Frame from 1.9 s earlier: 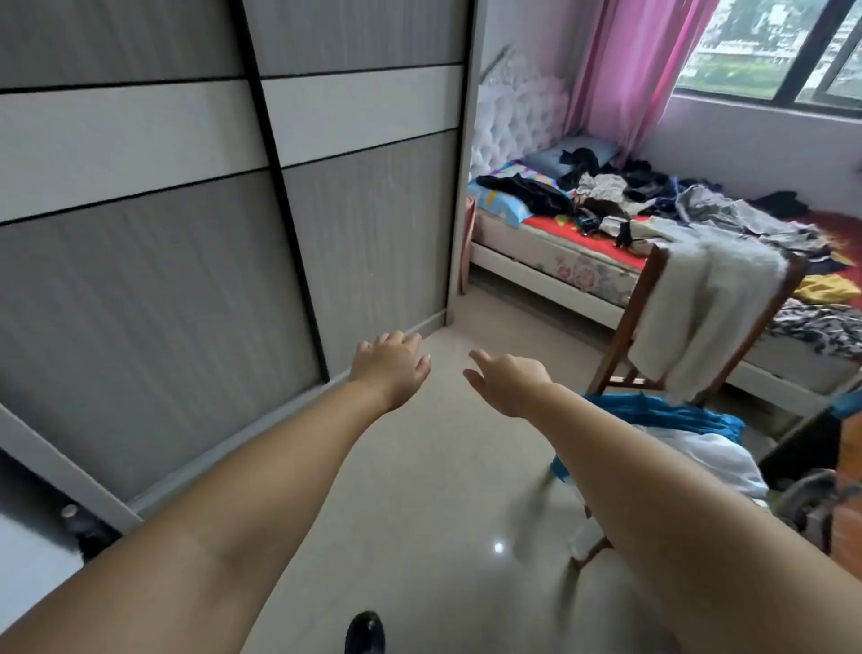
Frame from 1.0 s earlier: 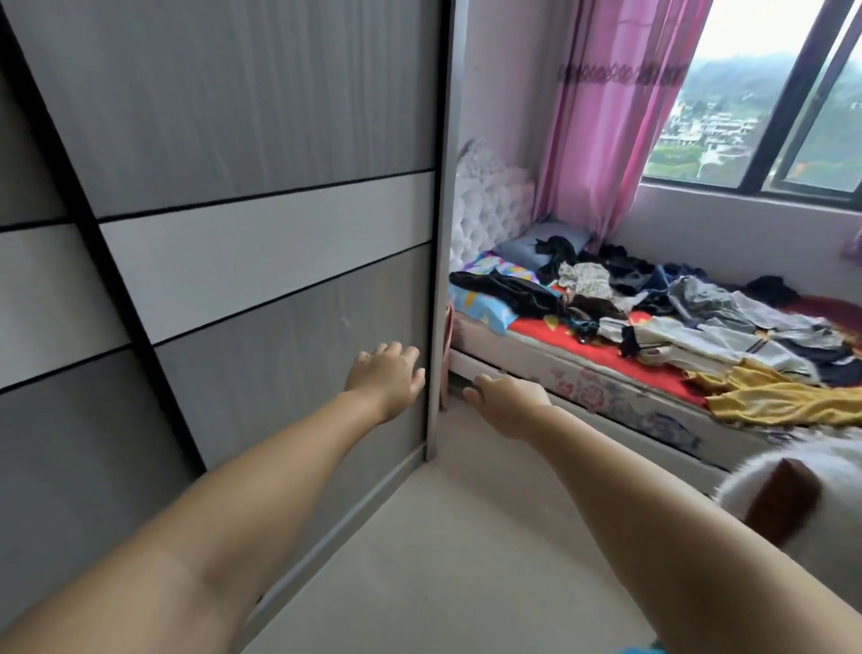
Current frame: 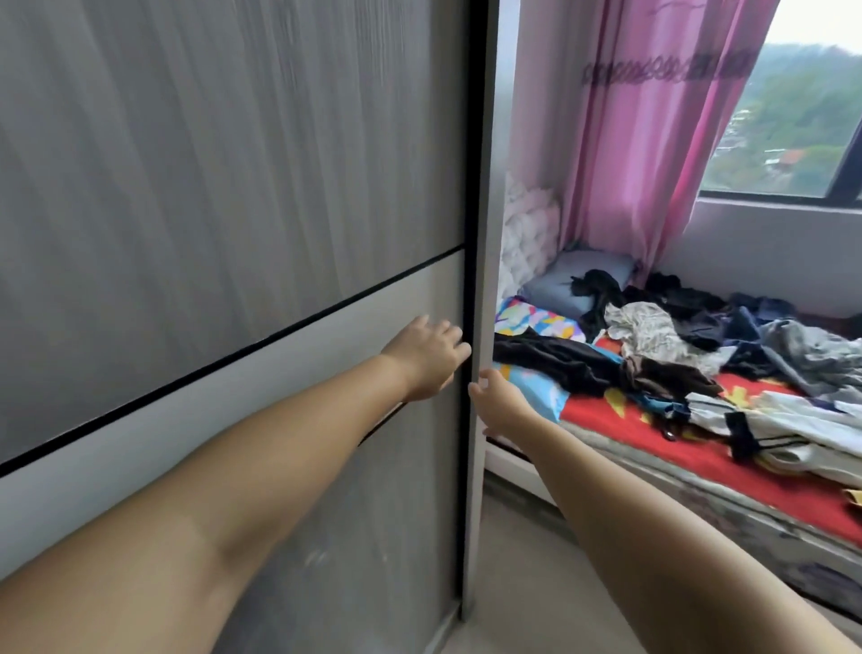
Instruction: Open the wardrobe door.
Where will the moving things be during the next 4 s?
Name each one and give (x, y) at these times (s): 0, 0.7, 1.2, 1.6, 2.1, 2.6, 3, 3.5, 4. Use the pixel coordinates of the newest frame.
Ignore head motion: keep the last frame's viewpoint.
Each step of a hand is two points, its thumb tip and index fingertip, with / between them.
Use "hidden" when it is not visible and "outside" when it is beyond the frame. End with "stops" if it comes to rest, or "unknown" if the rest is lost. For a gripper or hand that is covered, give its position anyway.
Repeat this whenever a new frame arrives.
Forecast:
grey sliding wardrobe door: (242, 398) (298, 295) (301, 303) (205, 375) outside hidden hidden hidden hidden
left hand: (451, 362)/(452, 346) (458, 287)/(468, 272) (450, 284)/(460, 265) (389, 308)/(400, 292) (284, 402)/(262, 375) (12, 498)/outside outside unknown
right hand: (470, 384)/(478, 377) (447, 323)/(465, 325) (437, 332)/(458, 324) (390, 367)/(410, 351) (271, 454)/(284, 436) (53, 625)/(99, 589) outside outside outside

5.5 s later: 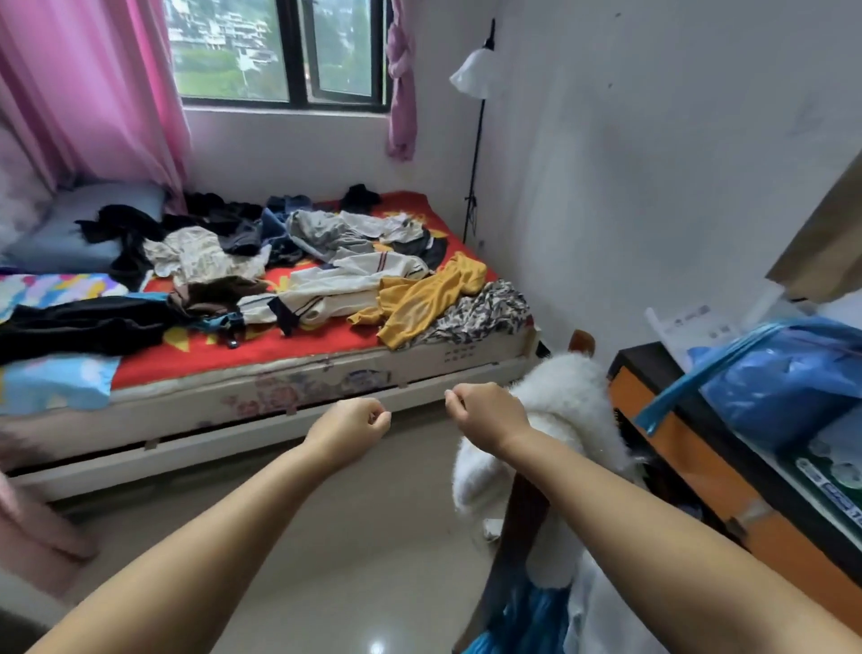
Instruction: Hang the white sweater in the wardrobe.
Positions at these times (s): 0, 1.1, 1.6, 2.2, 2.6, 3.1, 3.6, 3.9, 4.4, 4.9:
fluffy white sweater: (559, 411) (534, 438) (542, 380) (675, 425) (543, 489) outside outside outside outside outside
left hand: (386, 414)/(380, 432) (475, 433)/(496, 462) (500, 311)/(519, 321) (683, 272)/(708, 289) (509, 240)/(533, 256) outside outside outside outside outside
right hand: (448, 389)/(467, 417) (487, 385)/(492, 383) (566, 335)/(575, 343) (781, 361)/(777, 373) (641, 367)/(664, 374) outside outside outside outside outside

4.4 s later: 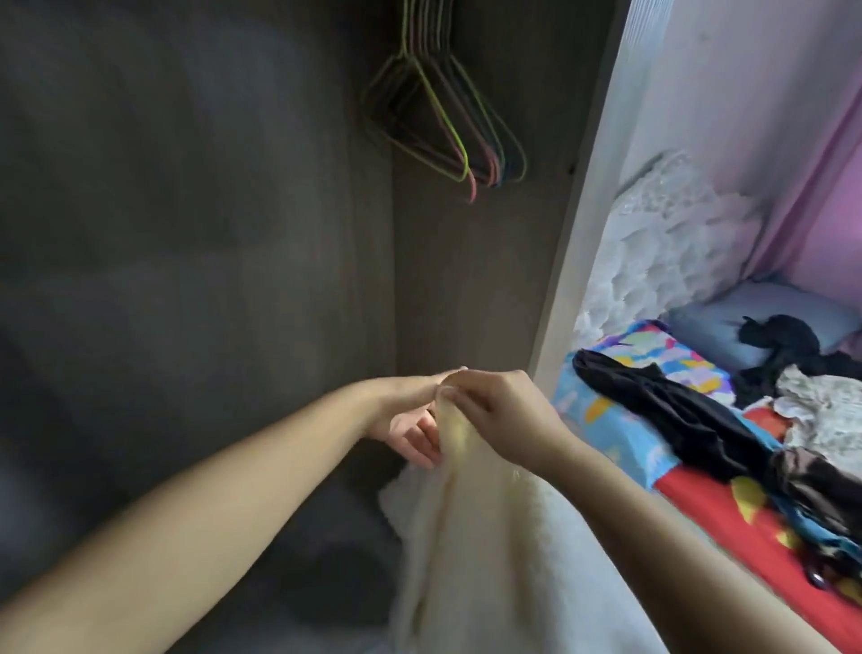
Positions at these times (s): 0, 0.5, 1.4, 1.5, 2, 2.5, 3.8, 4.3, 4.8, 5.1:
fluffy white sweater: (485, 546) (446, 533) (352, 418) (351, 405) (303, 387) (282, 435) (390, 471) (393, 458) (179, 446) (31, 375)
lime green hanger: (420, 119) (420, 119) (420, 119) (420, 119) (405, 120) (374, 291) (406, 358) (359, 279) (101, 190) outside
left hand: (461, 379)/(458, 438) (395, 408)/(407, 398) (281, 296)/(286, 305) (294, 263)/(301, 260) (314, 247)/(313, 246) (288, 286)/(287, 285) (315, 303)/(339, 300) (323, 296)/(329, 287) (109, 329)/(133, 277) outside
right hand: (448, 388)/(437, 396) (442, 432)/(462, 467) (388, 304)/(404, 308) (379, 259)/(398, 274) (446, 113)/(450, 107) (374, 265)/(371, 274) (382, 359)/(399, 391) (339, 295)/(337, 290) (79, 210)/(79, 189) outside

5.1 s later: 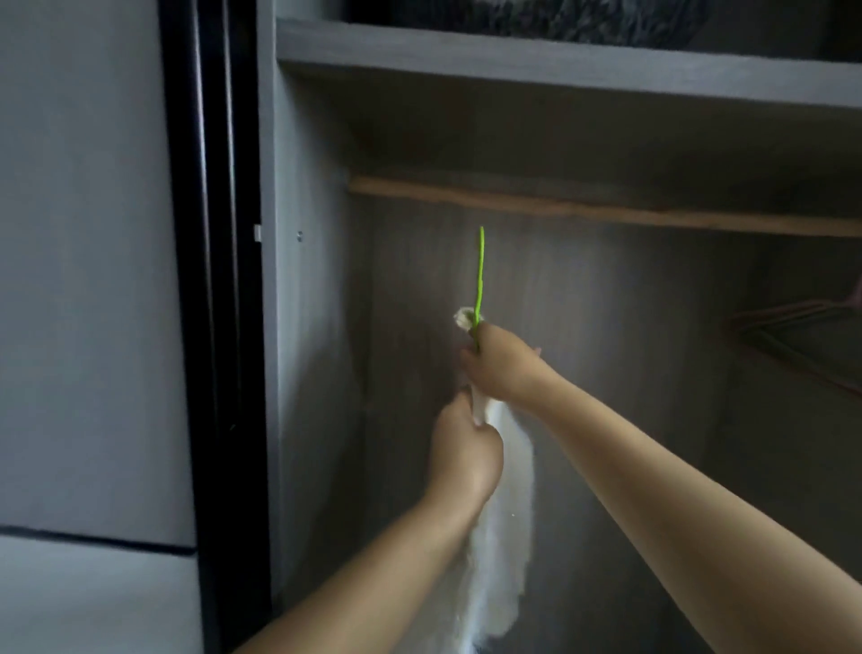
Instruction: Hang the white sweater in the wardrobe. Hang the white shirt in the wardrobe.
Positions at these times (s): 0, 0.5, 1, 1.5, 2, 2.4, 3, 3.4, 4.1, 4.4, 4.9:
fluffy white sweater: (492, 546) (370, 435) (357, 429) (299, 403) (299, 403) hidden hidden hidden hidden hidden hidden
lime green hanger: (478, 317) (373, 201) (350, 240) (324, 244) hidden hidden hidden hidden hidden hidden hidden
left hand: (473, 430)/(498, 386) (378, 255)/(378, 268) (324, 299)/(318, 259) (497, 384)/(487, 359) outside/(665, 623) outside unknown
right hand: (462, 348)/(472, 335) (360, 227)/(361, 233) (340, 253)/(349, 248) (517, 379)/(520, 357) outside outside unknown

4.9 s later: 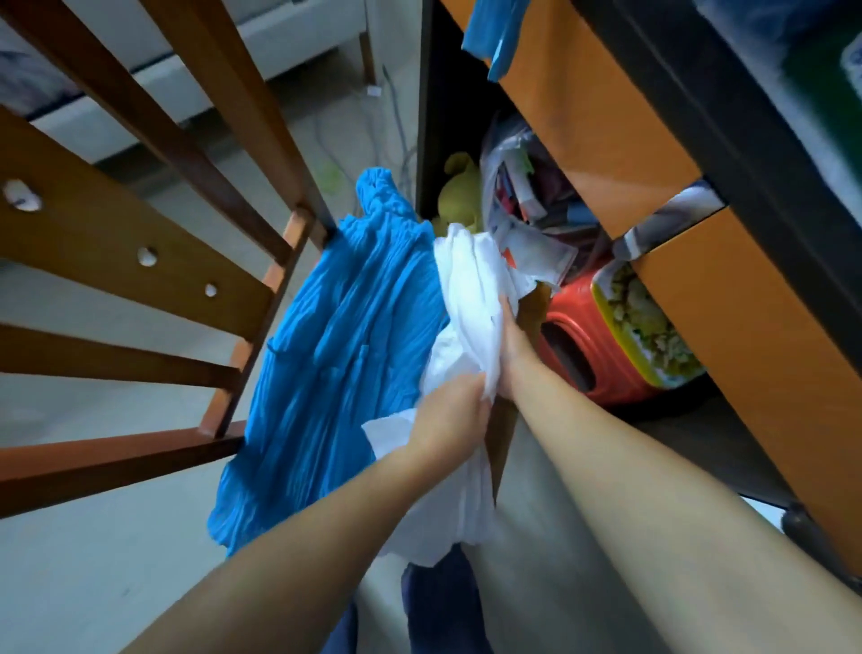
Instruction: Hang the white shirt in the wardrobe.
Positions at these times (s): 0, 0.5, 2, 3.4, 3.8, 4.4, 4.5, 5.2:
white collared shirt: (461, 371) (447, 461) hidden hidden hidden hidden hidden hidden
left hand: (476, 389)/(476, 405) (376, 263)/(443, 315) unknown
right hand: (489, 300)/(479, 323) (432, 460)/(448, 481) unknown

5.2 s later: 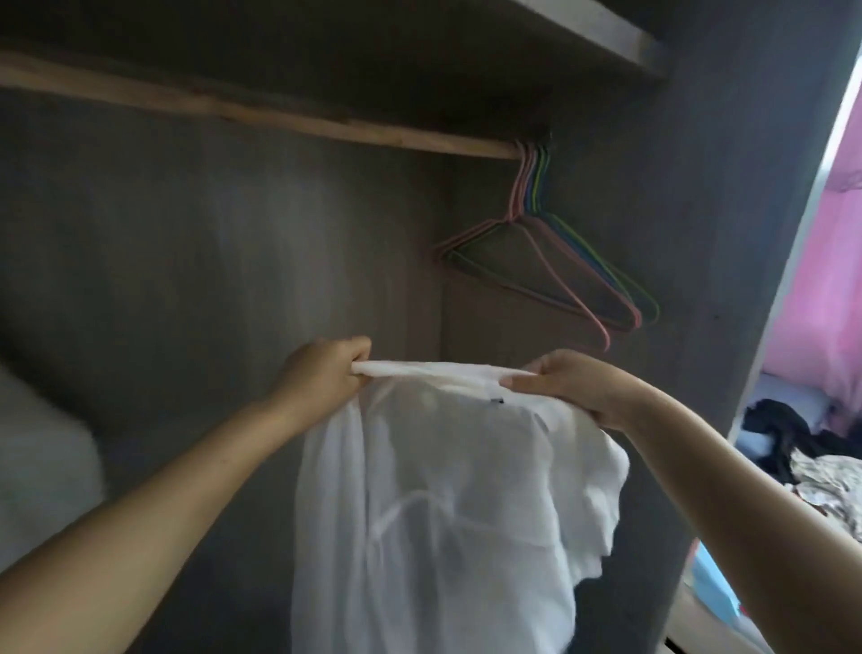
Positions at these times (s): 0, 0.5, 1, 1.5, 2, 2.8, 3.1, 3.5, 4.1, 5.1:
white collared shirt: (451, 506) (377, 443) (364, 456) (336, 551) (366, 562) (362, 560) (373, 563) (401, 556) (388, 555) (395, 515)
pink hanger: (523, 272) (511, 261) (517, 265) (514, 477) (432, 521) (468, 502) (448, 489) (413, 456) (394, 439) (381, 394)
left hand: (371, 367)/(349, 372) (377, 323)/(367, 324) (371, 359)/(375, 353) (332, 390)/(322, 394) (407, 436)/(425, 447) (414, 414)/(418, 425) (390, 409)/(396, 423) (340, 401)/(356, 411) (340, 390)/(341, 403) (277, 370)/(285, 359)
right hand: (497, 381)/(510, 408) (542, 259)/(533, 219) (535, 269)/(537, 265) (488, 424)/(476, 454) (433, 456)/(415, 473) (412, 532)/(416, 542) (453, 501)/(455, 520) (499, 469)/(514, 472) (533, 432)/(547, 452) (472, 372)/(482, 393)

